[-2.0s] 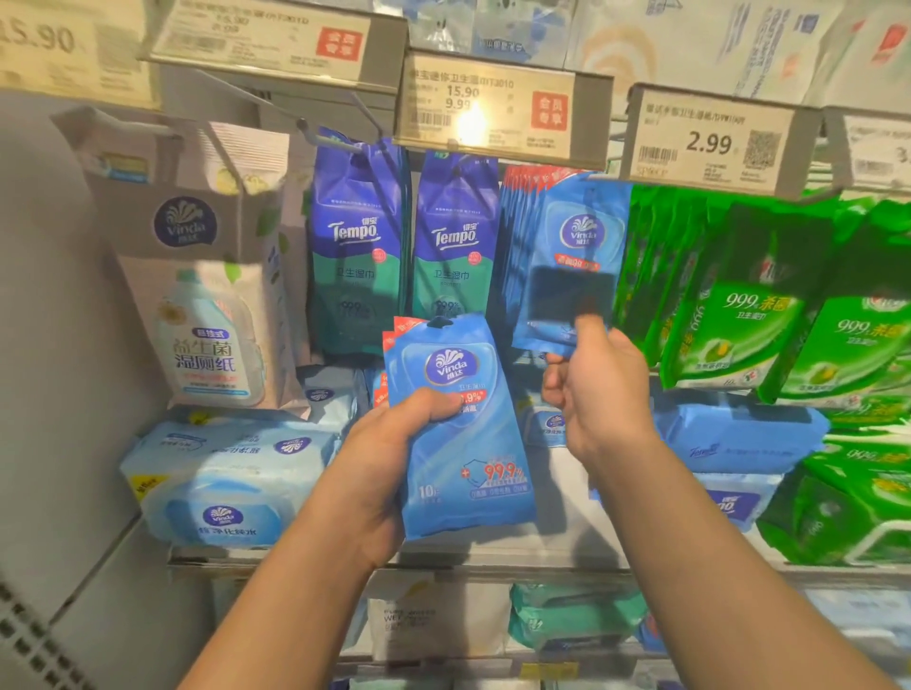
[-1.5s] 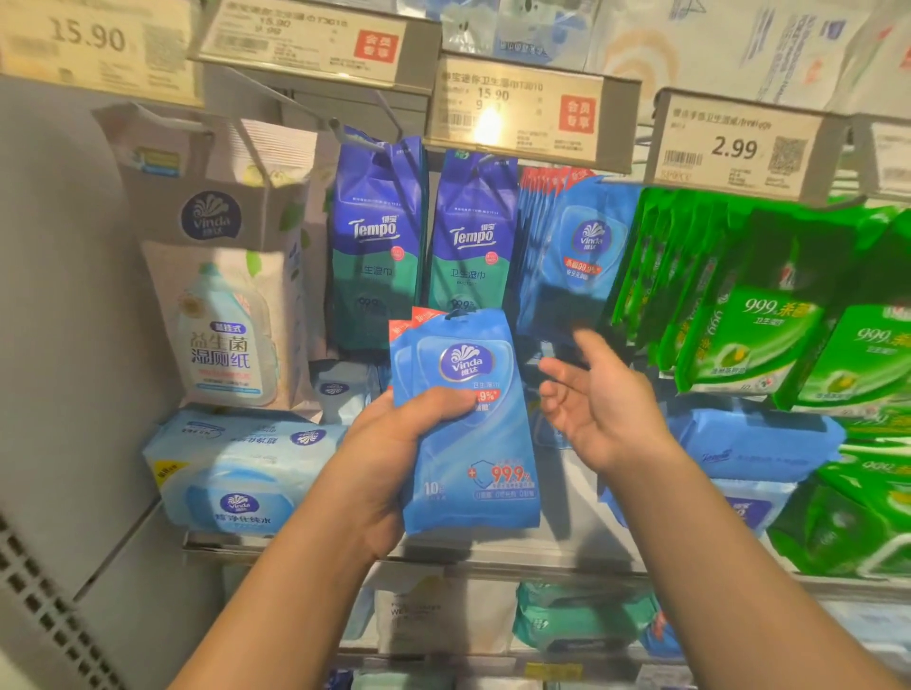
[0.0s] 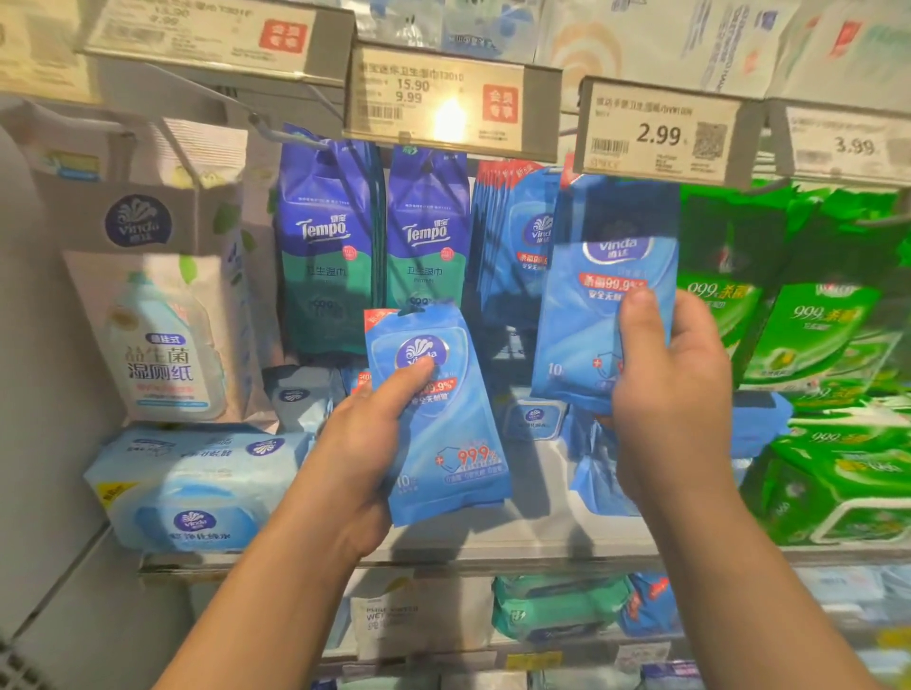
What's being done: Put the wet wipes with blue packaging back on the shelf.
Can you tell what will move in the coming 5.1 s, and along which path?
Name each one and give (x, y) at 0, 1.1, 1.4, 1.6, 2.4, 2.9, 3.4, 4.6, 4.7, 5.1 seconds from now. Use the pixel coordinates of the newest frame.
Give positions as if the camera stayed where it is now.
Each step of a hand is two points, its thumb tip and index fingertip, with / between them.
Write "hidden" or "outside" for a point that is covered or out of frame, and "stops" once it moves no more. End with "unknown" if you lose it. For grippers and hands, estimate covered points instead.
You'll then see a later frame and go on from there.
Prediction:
flat blue Vinda wipes pouch: (605, 296) (542, 260) (541, 257) (541, 257) (541, 257) (541, 257) (541, 257) hidden hidden hidden
flat blue Vinda wipes pouch: (437, 413) (421, 408) (422, 413) (431, 416) (563, 335) (604, 295) (579, 290) (557, 259) (557, 259) hidden
flat blue Vinda wipes pouch: hidden hidden hidden hidden (435, 398) (441, 395) (430, 390) (462, 379) (479, 377) (600, 315)
left hand: (441, 362)/(458, 370) (438, 386)/(443, 363) (442, 389)/(445, 365) (447, 393)/(449, 368) (446, 369)/(448, 354) (444, 366)/(447, 352) (442, 370)/(443, 353) (460, 344)/(469, 337) (475, 344)/(481, 335) (575, 375)/(578, 369)
right hand: (639, 287)/(616, 289) (557, 281)/(543, 308) (539, 320)/(530, 347) (522, 340)/(512, 373) (594, 339)/(573, 335) (628, 295)/(616, 299) (570, 331)/(566, 360) (541, 374)/(512, 408) (533, 392)/(509, 423) (616, 344)/(600, 368)

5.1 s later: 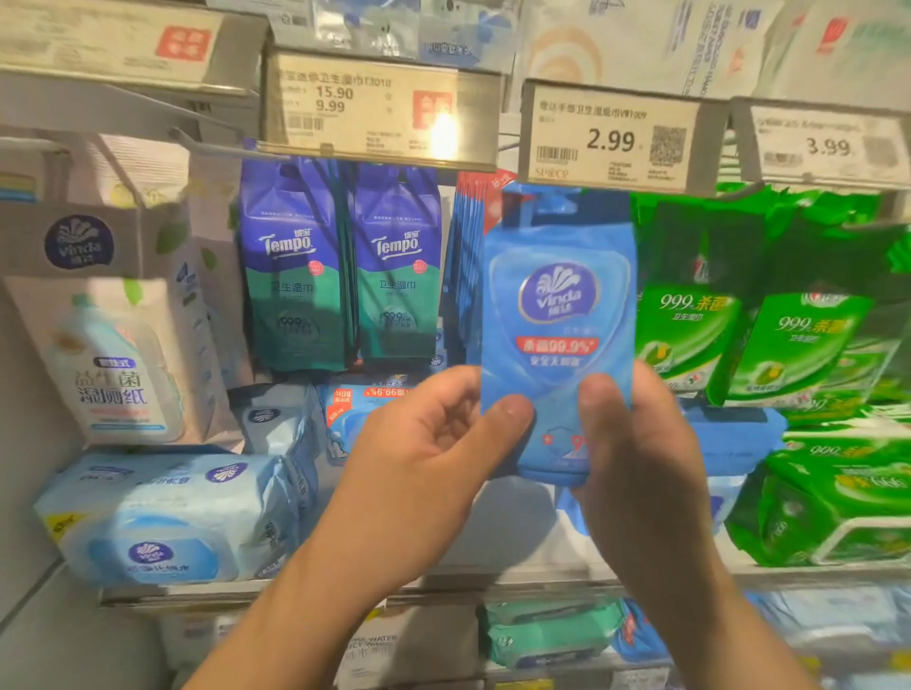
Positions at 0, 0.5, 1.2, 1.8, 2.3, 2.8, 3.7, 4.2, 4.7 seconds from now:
flat blue Vinda wipes pouch: (557, 334) (561, 320) (536, 281) (530, 275) stops
left hand: (531, 400)/(539, 391) (529, 361)/(545, 366) (499, 329)/(483, 373) (456, 507)/(428, 447) (461, 679)/(397, 537) outside unknown
right hand: (579, 365)/(562, 390) (588, 339)/(559, 359) (546, 326)/(531, 354) (491, 470)/(500, 475) (498, 629)/(547, 596) outside unknown

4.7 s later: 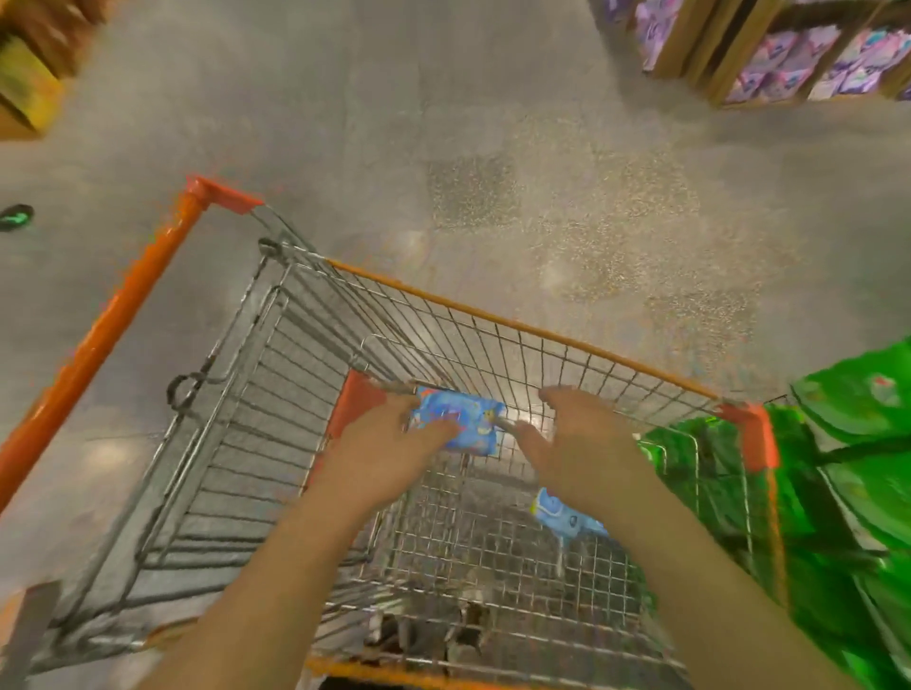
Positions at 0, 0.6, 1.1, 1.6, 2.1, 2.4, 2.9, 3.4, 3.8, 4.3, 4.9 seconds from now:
large blue Vinda wipes pack: (458, 421) (445, 418) (448, 432) (527, 440) outside hidden hidden hidden hidden hidden hidden
left hand: (456, 422)/(443, 415) (438, 431)/(451, 438) (443, 427)/(457, 433) (522, 415)/(535, 423) outside unknown
right hand: (517, 419)/(536, 389) (451, 442)/(465, 397) unknown

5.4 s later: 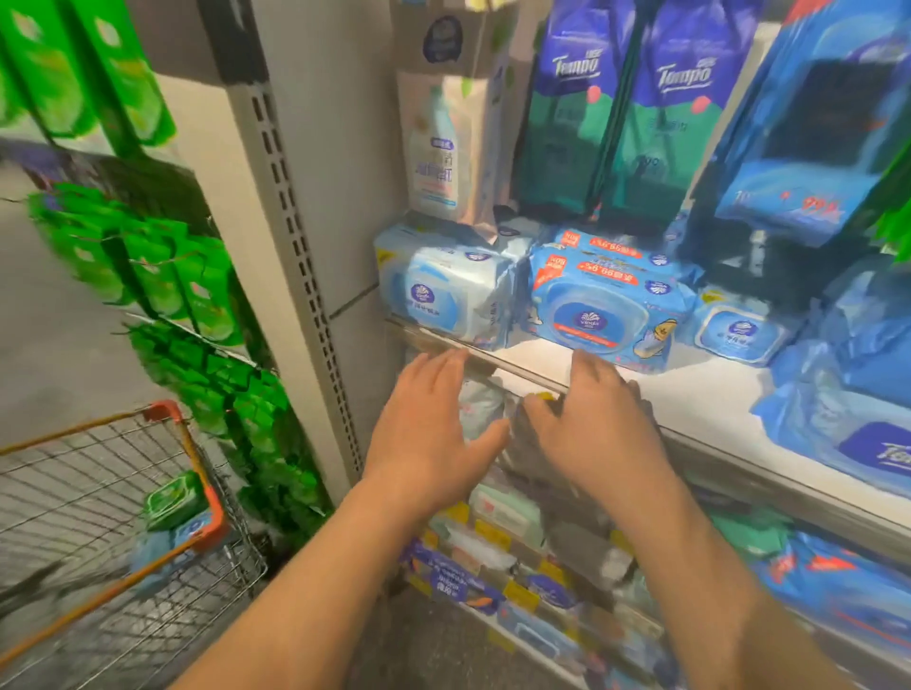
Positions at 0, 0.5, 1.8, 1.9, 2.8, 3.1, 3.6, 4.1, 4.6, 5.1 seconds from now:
small light blue wipes pack: (151, 558) (151, 558) (151, 558) (151, 558) (135, 561) (59, 570) outside outside outside outside
small light blue wipes pack: (192, 532) (192, 532) (192, 532) (192, 532) (187, 551) (137, 536) outside outside outside outside
left hand: (509, 414)/(469, 341) (141, 507)/(92, 438) outside (28, 542)/(27, 553) (143, 579)/(121, 577) (62, 595)/(32, 575) outside outside outside/(28, 463) (164, 666)/(320, 591)
right hand: (536, 392)/(577, 370) (228, 484)/(292, 422) (69, 508)/(88, 501) (99, 518)/(102, 514) (200, 567)/(205, 524) (141, 554)/(163, 518) outside outside outside/(52, 438) (243, 688)/(334, 614)

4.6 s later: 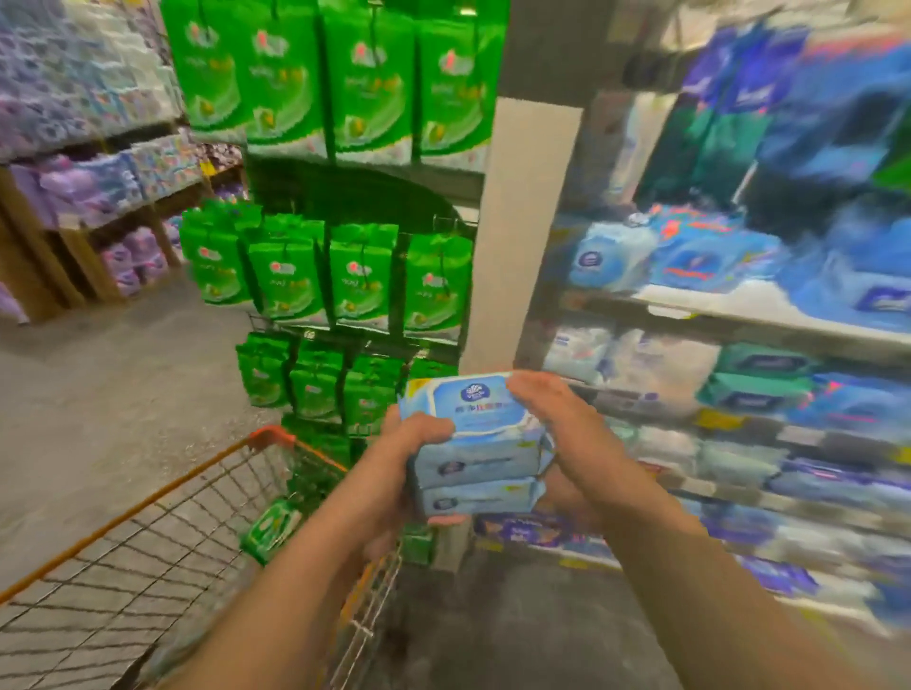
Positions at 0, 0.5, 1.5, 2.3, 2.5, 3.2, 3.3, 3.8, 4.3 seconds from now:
small light blue wipes pack: (478, 495) (800, 507) (784, 341) (773, 255) (773, 254) (770, 258) (775, 258) (813, 272) (779, 270)
small light blue wipes pack: (474, 427) (793, 437) (817, 310) (813, 281) (793, 275) (758, 266) (766, 260) (794, 242) (794, 242)
left hand: (460, 440)/(459, 417) (814, 411)/(746, 413) (813, 283)/(784, 289) (777, 236)/(745, 233) (775, 236)/(744, 230) (763, 245)/(741, 234) (763, 244)/(746, 235) (807, 247)/(789, 227) (765, 255)/(750, 237)
right hand: (491, 385)/(493, 386) (832, 419)/(778, 413) (812, 286)/(818, 310) (802, 264)/(808, 256) (784, 266)/(785, 254) (778, 262)/(771, 226) (771, 252)/(772, 229) (779, 273)/(777, 271) (766, 274)/(776, 251)

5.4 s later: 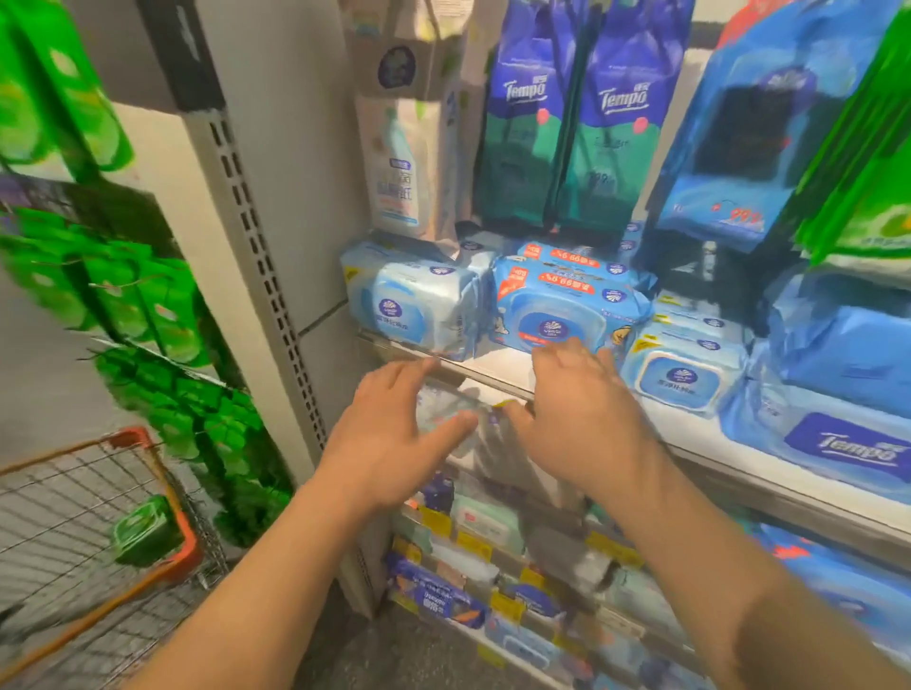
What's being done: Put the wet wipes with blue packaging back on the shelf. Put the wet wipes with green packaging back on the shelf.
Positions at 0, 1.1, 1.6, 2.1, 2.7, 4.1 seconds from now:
green wipes pack: (145, 529) (145, 529) (145, 529) (145, 529) (147, 523) outside
left hand: (477, 407)/(448, 348) outside outside (49, 527)/(62, 544) (112, 508)/(131, 537) outside
right hand: (513, 404)/(544, 365) outside outside/(34, 457) (95, 513)/(135, 498) (133, 517)/(186, 495) outside

